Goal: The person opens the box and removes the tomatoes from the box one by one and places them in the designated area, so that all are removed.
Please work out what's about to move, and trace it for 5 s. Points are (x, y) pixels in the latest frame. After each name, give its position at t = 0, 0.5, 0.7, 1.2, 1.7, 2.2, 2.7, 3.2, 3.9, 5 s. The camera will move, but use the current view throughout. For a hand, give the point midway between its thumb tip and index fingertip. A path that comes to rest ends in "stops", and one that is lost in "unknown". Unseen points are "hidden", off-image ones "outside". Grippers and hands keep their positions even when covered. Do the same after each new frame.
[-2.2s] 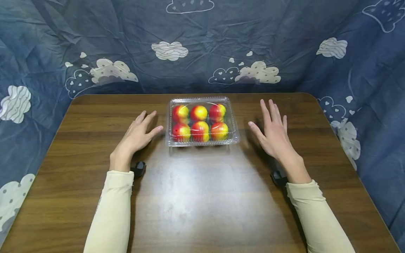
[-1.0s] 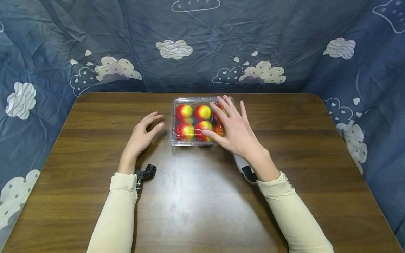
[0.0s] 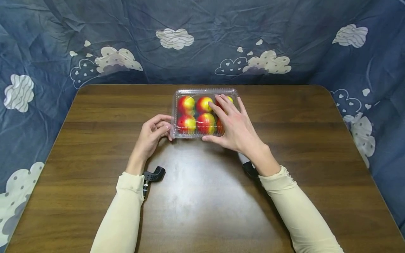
left hand: (178, 123) (178, 130) (178, 131) stops
right hand: (213, 122) (213, 122) (213, 122) (213, 123) (213, 123) (213, 124) (213, 123) (213, 123) (214, 123) (227, 109)

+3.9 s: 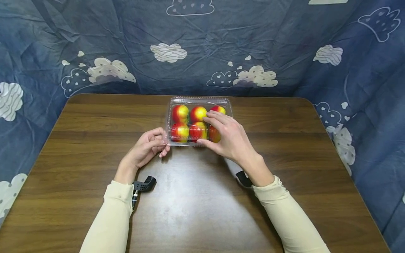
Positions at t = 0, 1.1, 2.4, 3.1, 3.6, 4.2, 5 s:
right hand: (207, 131) (219, 117) (228, 87) (233, 83) (234, 90) (236, 95) (235, 100)

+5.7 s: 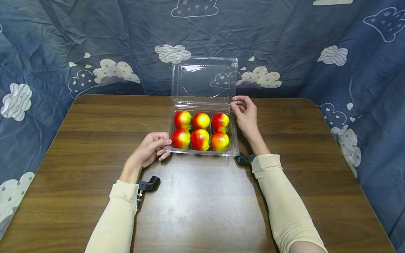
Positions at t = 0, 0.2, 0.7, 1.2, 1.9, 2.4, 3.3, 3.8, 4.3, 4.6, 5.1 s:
left hand: (172, 144) (172, 144) (172, 145) (173, 144) (173, 142) (175, 140) (174, 129) (174, 123) stops
right hand: (238, 102) (238, 102) (238, 100) (236, 101) (234, 103) (234, 103) (235, 103) (242, 104) (236, 116) (231, 121) (222, 131)

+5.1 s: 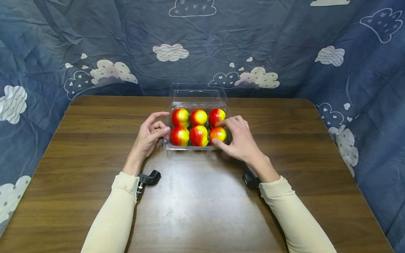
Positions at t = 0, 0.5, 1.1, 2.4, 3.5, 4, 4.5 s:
red and yellow tomato: (218, 136) (218, 136) (217, 136) (230, 119) (252, 116) (248, 121) (248, 119)
right hand: (221, 132) (221, 133) (220, 133) (234, 117) (254, 115) (250, 120) (251, 117)

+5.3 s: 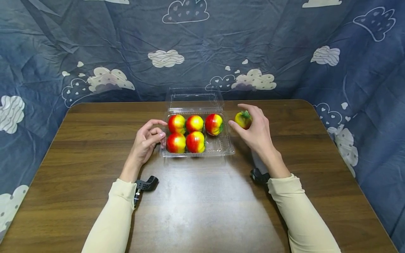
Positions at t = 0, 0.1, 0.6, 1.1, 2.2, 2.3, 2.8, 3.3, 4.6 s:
red and yellow tomato: (214, 124) (214, 124) (214, 124) (213, 125) (213, 121) (215, 120) (222, 116) (235, 111) (270, 111)
right hand: (239, 115) (235, 116) (223, 119) (220, 124) (220, 120) (221, 119) (226, 114) (239, 109) (274, 107)

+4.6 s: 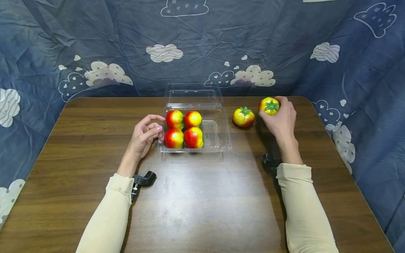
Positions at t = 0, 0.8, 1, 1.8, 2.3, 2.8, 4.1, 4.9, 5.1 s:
red and yellow tomato: (269, 108) (267, 115) stops
right hand: (273, 104) (272, 111) (272, 108) (265, 99) (243, 105) (225, 114) (202, 135) stops

